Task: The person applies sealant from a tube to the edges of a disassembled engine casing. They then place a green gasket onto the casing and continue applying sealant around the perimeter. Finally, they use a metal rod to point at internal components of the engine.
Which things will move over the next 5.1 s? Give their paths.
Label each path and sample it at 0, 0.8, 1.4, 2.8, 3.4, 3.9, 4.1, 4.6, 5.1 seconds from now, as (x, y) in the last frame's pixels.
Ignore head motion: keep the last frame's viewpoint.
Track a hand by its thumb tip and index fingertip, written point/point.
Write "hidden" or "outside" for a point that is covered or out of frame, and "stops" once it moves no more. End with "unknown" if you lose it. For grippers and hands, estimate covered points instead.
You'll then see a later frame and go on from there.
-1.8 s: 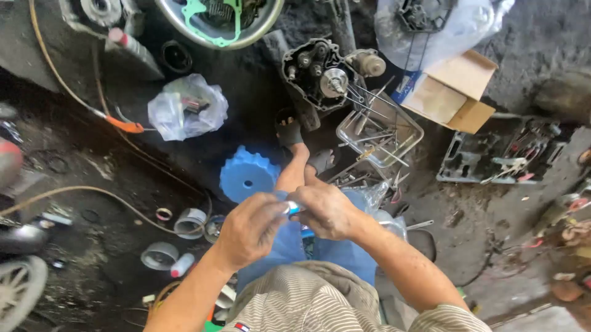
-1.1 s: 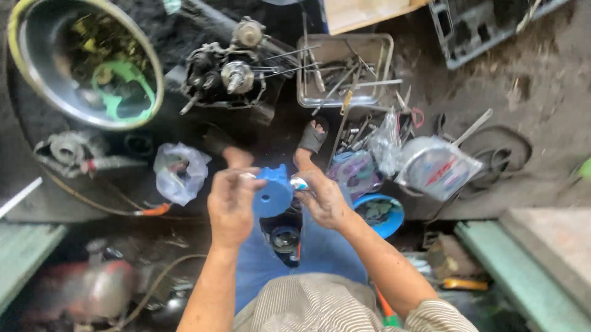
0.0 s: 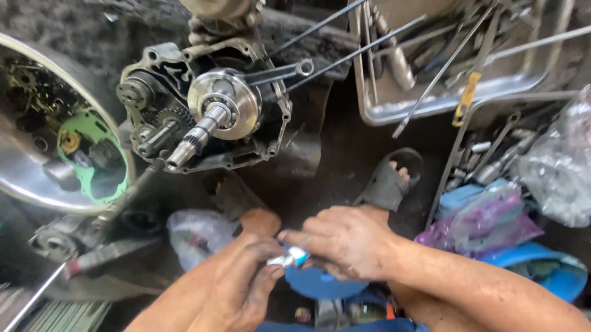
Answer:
small blue, white and orange sealant tube: (295, 256) outside (280, 266) (239, 115) (256, 109) (257, 143) (261, 121) (265, 118) (257, 129)
left hand: (281, 271)/(285, 253) outside (243, 210)/(241, 199) (255, 108)/(247, 107) (270, 101)/(263, 102) (268, 138)/(258, 136) (272, 117)/(262, 113) (277, 117)/(266, 112) (267, 128)/(258, 122)
right hand: (302, 263)/(283, 233) outside (270, 272)/(258, 266) (394, 98)/(418, 53) (386, 109)/(403, 63) (379, 113)/(394, 65) (373, 114)/(388, 65) (374, 111)/(390, 62) (371, 109)/(387, 61)

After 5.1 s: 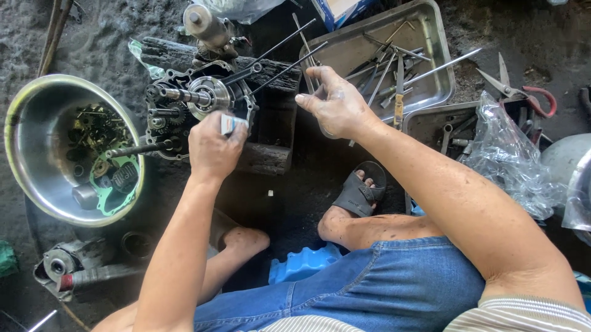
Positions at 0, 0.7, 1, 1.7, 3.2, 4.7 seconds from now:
small blue, white and orange sealant tube: (232, 124) (238, 125) (239, 104) (234, 127) (222, 140) (181, 156)
left hand: (239, 124)/(233, 120) (247, 125)/(239, 118) (246, 104)/(239, 99) (240, 127)/(234, 125) (230, 137)/(224, 136) (192, 153)/(184, 153)
right hand: (302, 96)/(310, 71) (298, 98)/(308, 72) (297, 102)/(306, 75) (297, 101)/(306, 75) (300, 100)/(307, 74) (285, 108)/(293, 82)

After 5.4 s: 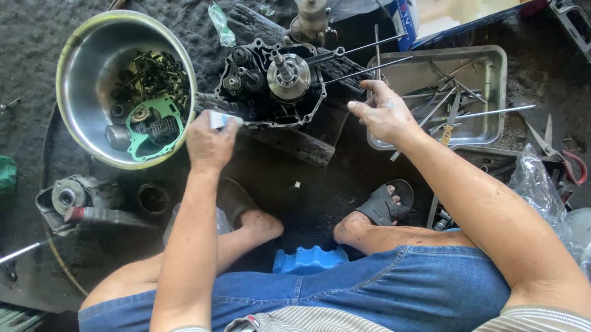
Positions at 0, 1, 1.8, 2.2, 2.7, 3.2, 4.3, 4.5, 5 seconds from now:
small blue, white and orange sealant tube: (223, 120) (233, 127) (369, 122) (368, 120) (369, 121) (367, 120) (379, 108) (394, 116) (391, 121)
left hand: (231, 119)/(225, 124) (242, 125)/(236, 122) (239, 135)/(248, 125) (240, 143)/(242, 120) (250, 150)/(249, 121) (239, 150)/(235, 115) (282, 159)/(286, 145) (328, 131)/(318, 89) (328, 153)/(310, 111)
right hand: (353, 105)/(362, 83) (341, 106)/(346, 99) (359, 99)/(357, 102) (357, 92)/(354, 97) (358, 94)/(355, 98) (356, 93)/(354, 96) (370, 83)/(370, 84) (387, 91)/(385, 93) (381, 97)/(378, 100)

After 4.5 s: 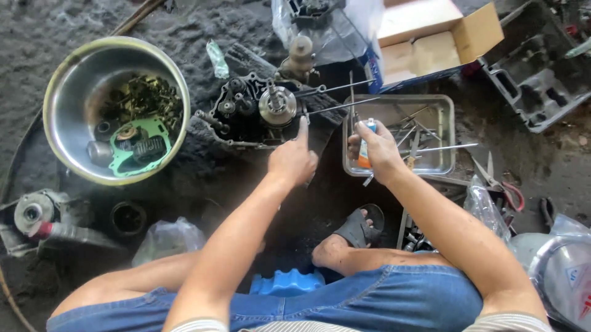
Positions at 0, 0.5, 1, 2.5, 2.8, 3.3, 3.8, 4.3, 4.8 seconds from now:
small blue, white and orange sealant tube: (366, 145) (363, 148) (359, 146) (282, 207) (223, 186) (218, 181) (231, 176) (256, 202) (306, 213)
left hand: (309, 155)/(301, 119) (308, 175)/(294, 137) (284, 178)/(283, 142) (206, 158)/(214, 120) (199, 181)/(209, 160) (198, 191)/(213, 170) (181, 168)/(205, 149) (189, 127)/(214, 112) (204, 149)/(221, 128)
right hand: (359, 123)/(358, 125) (355, 128)/(353, 131) (350, 126)/(348, 130) (277, 203)/(276, 195) (217, 188)/(216, 185) (213, 184)/(212, 183) (227, 182)/(227, 176) (251, 207)/(255, 204) (299, 216)/(303, 210)

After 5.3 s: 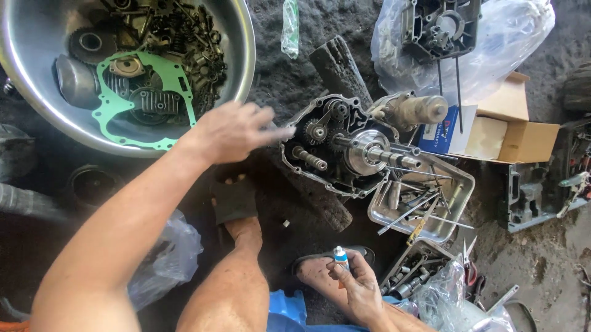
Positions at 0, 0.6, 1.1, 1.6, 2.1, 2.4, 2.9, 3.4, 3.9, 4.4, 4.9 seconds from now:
small blue, white and orange sealant tube: (341, 262) (341, 264) (341, 253) (348, 246) (398, 257) (396, 242) (415, 234) (422, 232) (438, 243) (456, 250) outside
left hand: (252, 126)/(293, 128) (275, 108)/(319, 108) (274, 111)/(308, 99) (307, 85)/(334, 81) (375, 132)/(387, 146) (379, 130)/(391, 128) (389, 140)/(396, 143) (452, 208)/(451, 204) (436, 252)/(477, 239) (466, 255)/(479, 253) (372, 130)/(393, 138)
right hand: (336, 264)/(334, 256) (335, 266)/(333, 257) (336, 257)/(334, 247) (344, 249)/(341, 239) (392, 260)/(392, 246) (390, 244)/(389, 234) (411, 232)/(414, 224) (421, 236)/(418, 223) (428, 247)/(433, 236) (457, 251)/(449, 241) outside

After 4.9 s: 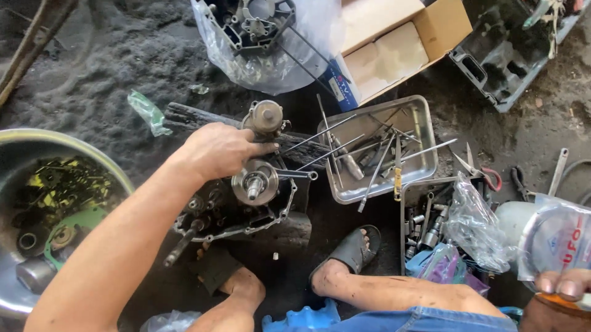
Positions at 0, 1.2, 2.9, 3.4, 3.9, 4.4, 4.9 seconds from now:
small blue, white and orange sealant tube: (571, 301) (561, 287) (552, 268) (381, 193) (273, 142) (266, 145) (266, 141)
left hand: (245, 159)/(277, 146) (225, 157)/(258, 140) (180, 148)/(217, 152) (143, 148)/(180, 129) (240, 202)/(252, 135) (239, 203)/(249, 134) (235, 206)/(248, 137)
right hand: outside/(587, 300) outside/(566, 269) (590, 264)/(580, 243) (371, 210)/(371, 187) (268, 158)/(261, 134) (261, 157)/(255, 135) (263, 155)/(258, 136)

